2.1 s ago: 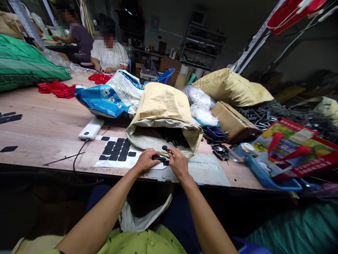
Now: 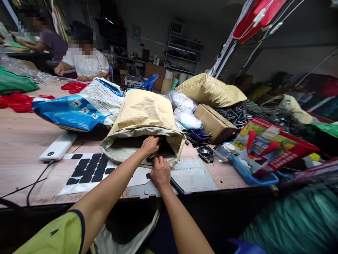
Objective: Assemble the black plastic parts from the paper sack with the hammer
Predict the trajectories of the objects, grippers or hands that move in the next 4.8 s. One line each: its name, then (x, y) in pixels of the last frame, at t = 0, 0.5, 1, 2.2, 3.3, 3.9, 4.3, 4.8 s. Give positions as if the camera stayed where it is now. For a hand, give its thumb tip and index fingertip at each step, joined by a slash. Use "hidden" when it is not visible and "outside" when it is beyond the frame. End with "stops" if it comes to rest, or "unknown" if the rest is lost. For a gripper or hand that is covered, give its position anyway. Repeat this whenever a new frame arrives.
small hammer with black grip: (166, 178) (170, 180) (169, 179) (170, 182) (167, 181) (157, 176) (153, 179) (146, 181)
bunch of black plastic parts: (161, 147) (160, 151) (160, 155) (152, 155) (149, 153) stops
right hand: (155, 165)/(155, 162) (155, 167)/(154, 161) (155, 166)/(154, 160) (154, 174)/(151, 167) (154, 172)/(153, 170) (157, 177)/(154, 170) (153, 182)/(150, 173) (147, 181)/(143, 173)

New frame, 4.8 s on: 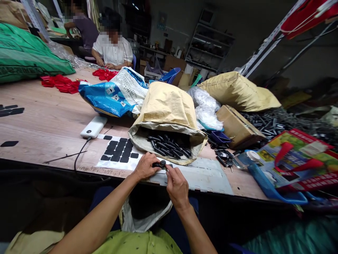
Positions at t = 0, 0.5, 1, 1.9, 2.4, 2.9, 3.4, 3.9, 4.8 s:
small hammer with black grip: (168, 172) (185, 180) (188, 181) (188, 182) (189, 182) (189, 182) (187, 182) (176, 178) (188, 184)
left hand: (161, 168)/(161, 164) (157, 167)/(158, 164) (157, 167)/(158, 164) (141, 211)/(143, 208) (161, 152)/(162, 150) (164, 170)/(163, 168) (162, 171)/(161, 168) (162, 171)/(162, 167) (158, 172)/(160, 168)
right hand: (170, 172)/(166, 164) (179, 169)/(176, 164) (176, 168)/(176, 164) (176, 169)/(177, 166) (176, 169)/(176, 166) (176, 169)/(177, 166) (178, 169)/(176, 164) (175, 175)/(172, 167) (177, 169)/(175, 165)

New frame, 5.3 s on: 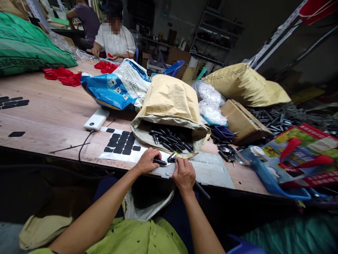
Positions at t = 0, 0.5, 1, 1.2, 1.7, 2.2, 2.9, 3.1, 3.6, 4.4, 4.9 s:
small hammer with black grip: (189, 177) (189, 177) (190, 177) (190, 176) (190, 177) (190, 177) (176, 168) (172, 163) (187, 175) stops
black plastic part: (160, 162) (159, 195) hidden hidden hidden hidden hidden hidden hidden hidden hidden
black plastic part: hidden hidden hidden hidden (152, 135) (160, 159) (160, 160) (160, 159) (160, 160) (161, 177) hidden
left hand: (158, 163)/(159, 160) (157, 199)/(160, 194) (162, 194)/(161, 194) (159, 141)/(158, 142) (154, 139)/(150, 140) (160, 161)/(160, 158) (162, 162)/(161, 159) (161, 163)/(161, 159) (159, 162)/(159, 158) (164, 179)/(163, 178) (143, 202)/(144, 200)
right hand: (177, 163)/(177, 158) (177, 163)/(177, 158) (178, 163)/(177, 159) (177, 163)/(177, 158) (177, 164)/(177, 159) (178, 163)/(177, 159) (176, 165)/(172, 159) (172, 163)/(169, 156) (177, 160)/(173, 156) stops

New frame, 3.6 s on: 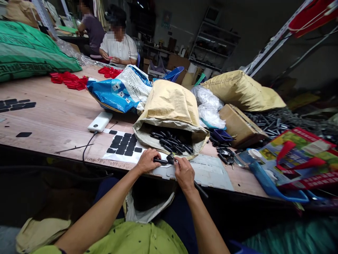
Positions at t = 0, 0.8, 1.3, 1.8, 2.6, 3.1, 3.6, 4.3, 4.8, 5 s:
small hammer with black grip: (187, 176) (187, 175) (188, 176) (188, 176) (189, 176) (182, 169) (177, 169) (191, 180) stops
black plastic part: (161, 162) (162, 177) hidden hidden hidden hidden hidden hidden hidden hidden
black plastic part: hidden hidden hidden (165, 143) (159, 161) (164, 163) (164, 162) (163, 164) stops
left hand: (160, 163)/(160, 160) (165, 180)/(164, 178) (143, 204)/(144, 202) (166, 145)/(167, 143) (158, 163)/(159, 160) (164, 165)/(163, 161) (164, 165)/(164, 161) (160, 166)/(161, 162) stops
right hand: (177, 162)/(174, 157) (175, 164)/(175, 159) (175, 164)/(175, 159) (175, 164)/(175, 160) (179, 163)/(178, 158) (183, 167)/(179, 162) (177, 167)/(173, 162) stops

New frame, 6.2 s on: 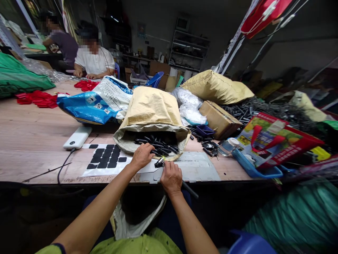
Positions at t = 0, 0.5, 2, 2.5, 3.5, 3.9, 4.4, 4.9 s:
small hammer with black grip: (177, 179) (178, 179) (154, 178) (173, 179) stops
black plastic part: (154, 151) (151, 157) (146, 165) (148, 167) hidden hidden hidden hidden
left hand: (154, 154)/(155, 151) (150, 161)/(149, 158) (149, 170)/(148, 166) (146, 169)/(147, 164) (145, 203)/(144, 204) (159, 193)/(160, 191) (161, 155)/(163, 152) (150, 168)/(149, 164)
right hand: (165, 168)/(165, 162) (165, 167)/(165, 162) (158, 180)/(154, 172) (174, 180)/(173, 173) (174, 182)/(172, 173) (174, 182)/(172, 173) (175, 182)/(172, 173) (173, 180)/(172, 174)

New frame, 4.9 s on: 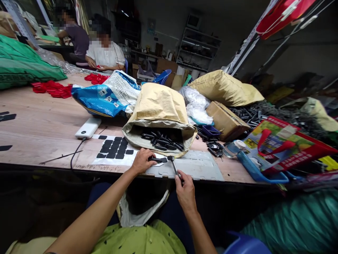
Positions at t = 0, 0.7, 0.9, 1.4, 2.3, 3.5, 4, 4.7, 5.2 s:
small hammer with black grip: (177, 175) (167, 175) (164, 174) (171, 175) (169, 176) (170, 176) (174, 175) (168, 174) (173, 174)
black plastic part: (156, 160) (155, 160) (154, 159) (155, 160) (156, 167) hidden hidden hidden hidden
black plastic part: hidden hidden hidden hidden hidden (162, 148) (158, 159) stops
left hand: (155, 163)/(155, 159) (156, 162)/(156, 159) (156, 162)/(155, 159) (153, 163)/(154, 159) (157, 170)/(157, 168) (162, 151)/(161, 149) (157, 162)/(158, 159) (157, 162)/(158, 157) (155, 162)/(157, 155)
right hand: (178, 176)/(177, 171) (170, 178)/(167, 169) (165, 177)/(163, 167) (173, 178)/(171, 168) (170, 180)/(170, 169) (170, 180)/(170, 169) (172, 180)/(174, 167) (166, 179)/(167, 165) (173, 177)/(173, 165)

